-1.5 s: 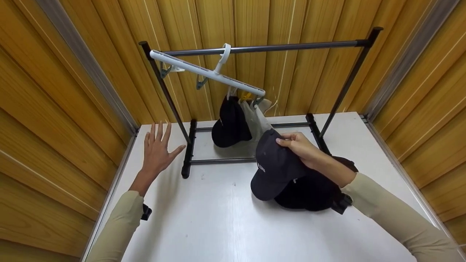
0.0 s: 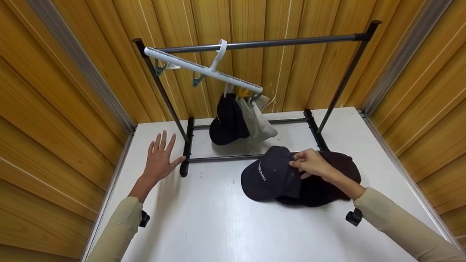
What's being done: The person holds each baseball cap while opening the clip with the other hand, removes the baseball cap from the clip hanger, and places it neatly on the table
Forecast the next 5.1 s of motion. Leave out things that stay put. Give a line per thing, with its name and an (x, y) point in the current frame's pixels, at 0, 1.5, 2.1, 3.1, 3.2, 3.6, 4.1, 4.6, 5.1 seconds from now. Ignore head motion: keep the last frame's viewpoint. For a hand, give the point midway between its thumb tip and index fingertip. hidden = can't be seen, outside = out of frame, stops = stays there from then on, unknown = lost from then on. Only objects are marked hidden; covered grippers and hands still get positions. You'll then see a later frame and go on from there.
dark gray cap with white lettering: (271, 175) (280, 180) stops
right hand: (293, 166) (311, 176) (314, 173) (312, 147) (310, 148) (304, 148) (296, 151) (285, 152) (279, 150)

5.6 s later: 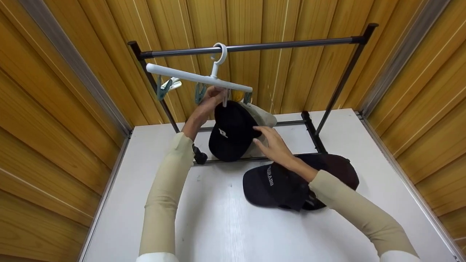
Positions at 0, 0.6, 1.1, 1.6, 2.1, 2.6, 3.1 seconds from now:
black cap with white logo: (232, 132) (230, 133) (226, 134) (225, 136) (230, 144) (228, 148) (232, 157)
left hand: (230, 93) (229, 90) (227, 93) (227, 94) (228, 93) (228, 93) (212, 102)
right hand: (258, 136) (237, 108) (231, 114) (231, 118) (228, 120) (229, 125) (237, 129)

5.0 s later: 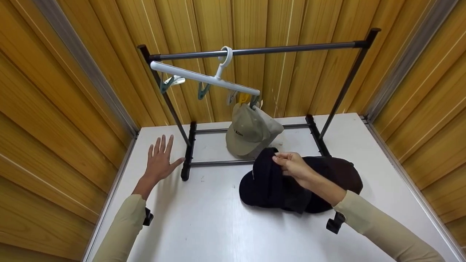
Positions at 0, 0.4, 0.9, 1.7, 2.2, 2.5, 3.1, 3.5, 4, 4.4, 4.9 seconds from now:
right hand: (276, 159) (279, 166) (283, 173) (292, 177) (294, 178) (299, 175) (306, 148) (299, 148) (288, 144) (280, 138) (270, 131)

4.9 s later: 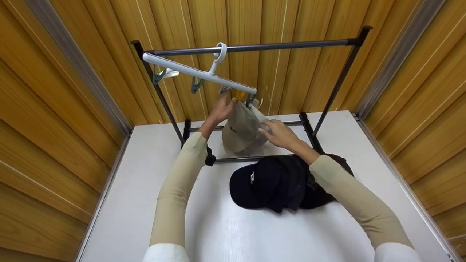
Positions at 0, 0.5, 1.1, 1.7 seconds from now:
right hand: (264, 128) (256, 115) (246, 114) unknown

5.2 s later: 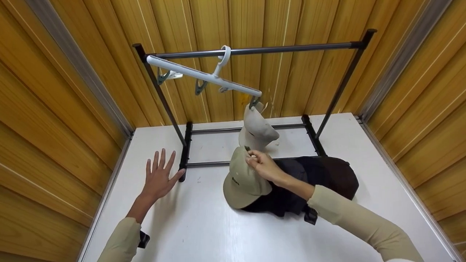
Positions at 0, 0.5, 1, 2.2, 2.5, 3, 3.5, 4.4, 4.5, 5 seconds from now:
khaki baseball cap: (245, 179) (242, 187) stops
right hand: (249, 161) (259, 180) (267, 185) (285, 164) (291, 155) (295, 151) (295, 155) (297, 155) (296, 154) (283, 143)

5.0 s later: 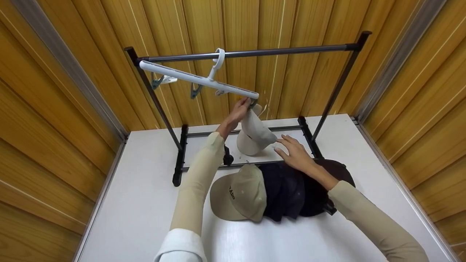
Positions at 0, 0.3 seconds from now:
right hand: (280, 147) (271, 133)

